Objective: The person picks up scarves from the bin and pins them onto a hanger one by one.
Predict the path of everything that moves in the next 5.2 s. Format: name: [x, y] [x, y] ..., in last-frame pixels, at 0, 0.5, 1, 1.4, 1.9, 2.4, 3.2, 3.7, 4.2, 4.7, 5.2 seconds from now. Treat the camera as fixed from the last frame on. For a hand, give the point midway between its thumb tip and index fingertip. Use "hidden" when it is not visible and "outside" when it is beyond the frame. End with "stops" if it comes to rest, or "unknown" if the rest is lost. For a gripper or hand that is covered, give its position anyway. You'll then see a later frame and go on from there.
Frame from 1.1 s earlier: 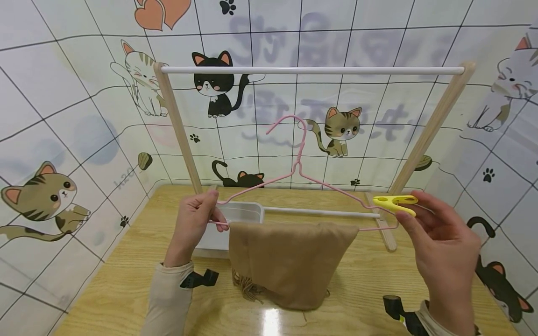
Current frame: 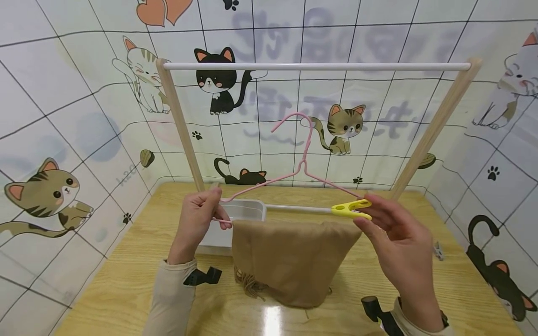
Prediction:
tan fringed scarf: [291, 261] [291, 261] [289, 262] [290, 263] [287, 263] [284, 263] [281, 265] [280, 266] [280, 264] [286, 262] [291, 260]
yellow clothespin: [351, 209] [322, 212] [298, 215] [278, 220] [263, 224] [254, 223] [248, 223] [249, 220] stops
right hand: [364, 210] [333, 214] [307, 217] [286, 221] [270, 224] [262, 220] [255, 219] [253, 215] [256, 216] [277, 216] [299, 213]

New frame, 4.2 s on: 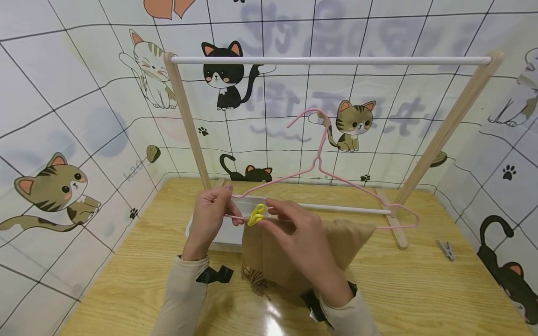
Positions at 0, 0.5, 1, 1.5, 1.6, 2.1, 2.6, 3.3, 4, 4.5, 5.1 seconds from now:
tan fringed scarf: [288, 263] [294, 261] [299, 259] stops
left hand: [238, 198] [235, 198] [230, 198] stops
right hand: [264, 215] [286, 214] [309, 212] [342, 207] [352, 205] [394, 199] [437, 193] [487, 199] [492, 211] [490, 219] [478, 226]

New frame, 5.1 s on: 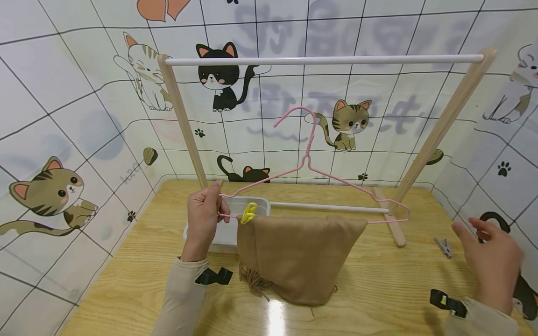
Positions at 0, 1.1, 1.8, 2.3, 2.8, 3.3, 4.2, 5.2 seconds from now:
gray clothespin: [444, 247] [444, 247] [444, 247] [443, 246] [438, 248] [434, 250] [456, 239] [449, 229]
right hand: [474, 223] [453, 237] [445, 243] [441, 248] [444, 255] [443, 257] [455, 235] [462, 225]

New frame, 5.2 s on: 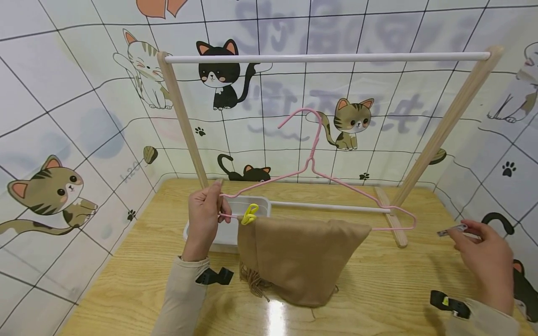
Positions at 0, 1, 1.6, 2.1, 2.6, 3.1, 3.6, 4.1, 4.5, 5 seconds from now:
gray clothespin: [452, 231] [448, 218] [444, 212] [445, 209] [441, 206] [436, 205] [428, 207] [423, 209] [406, 212] [390, 217]
right hand: [465, 226] [460, 215] [458, 210] [460, 207] [456, 204] [451, 206] [443, 207] [439, 209] [423, 214] [406, 221]

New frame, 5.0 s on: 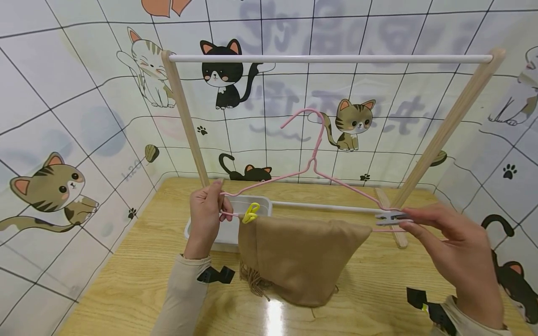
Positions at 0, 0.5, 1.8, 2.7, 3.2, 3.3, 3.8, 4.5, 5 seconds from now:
gray clothespin: [393, 217] [382, 227] [373, 228] [373, 225] stops
right hand: [408, 221] [401, 227] [388, 230] [385, 223] [392, 219] [396, 216] [397, 201] [378, 205] [373, 210]

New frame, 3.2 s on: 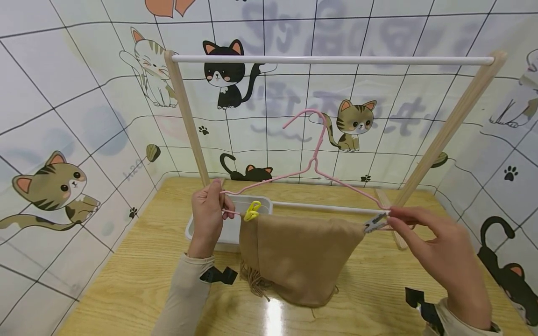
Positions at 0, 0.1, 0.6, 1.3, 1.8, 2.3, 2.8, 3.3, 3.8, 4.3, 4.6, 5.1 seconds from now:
pink wire hanger: [314, 173] [314, 173] [311, 172] [312, 172] [313, 173] [316, 177] [316, 176] [319, 175] [321, 174] [329, 172] [334, 167] [342, 155]
tan fringed scarf: [298, 259] [298, 258] [297, 257] [298, 258] [298, 258] [297, 259] [298, 260] [302, 260] [305, 260] [313, 258] [317, 255] [324, 246]
yellow clothespin: [253, 211] [252, 211] [252, 210] [252, 211] [252, 211] [252, 212] [252, 212] [255, 212] [258, 211] [264, 209] [269, 205] [276, 194]
gray clothespin: [376, 223] [376, 223] [374, 222] [376, 223] [375, 223] [375, 229] [378, 229] [383, 229] [387, 228] [396, 227] [402, 224] [411, 215]
left hand: [224, 194] [224, 194] [223, 194] [223, 194] [222, 194] [223, 194] [225, 193] [229, 192] [220, 179] [199, 154] [191, 146] [184, 136]
right hand: [394, 219] [397, 217] [398, 202] [380, 206] [374, 211] [376, 217] [377, 218] [384, 217] [386, 216] [397, 213] [404, 211] [414, 203]

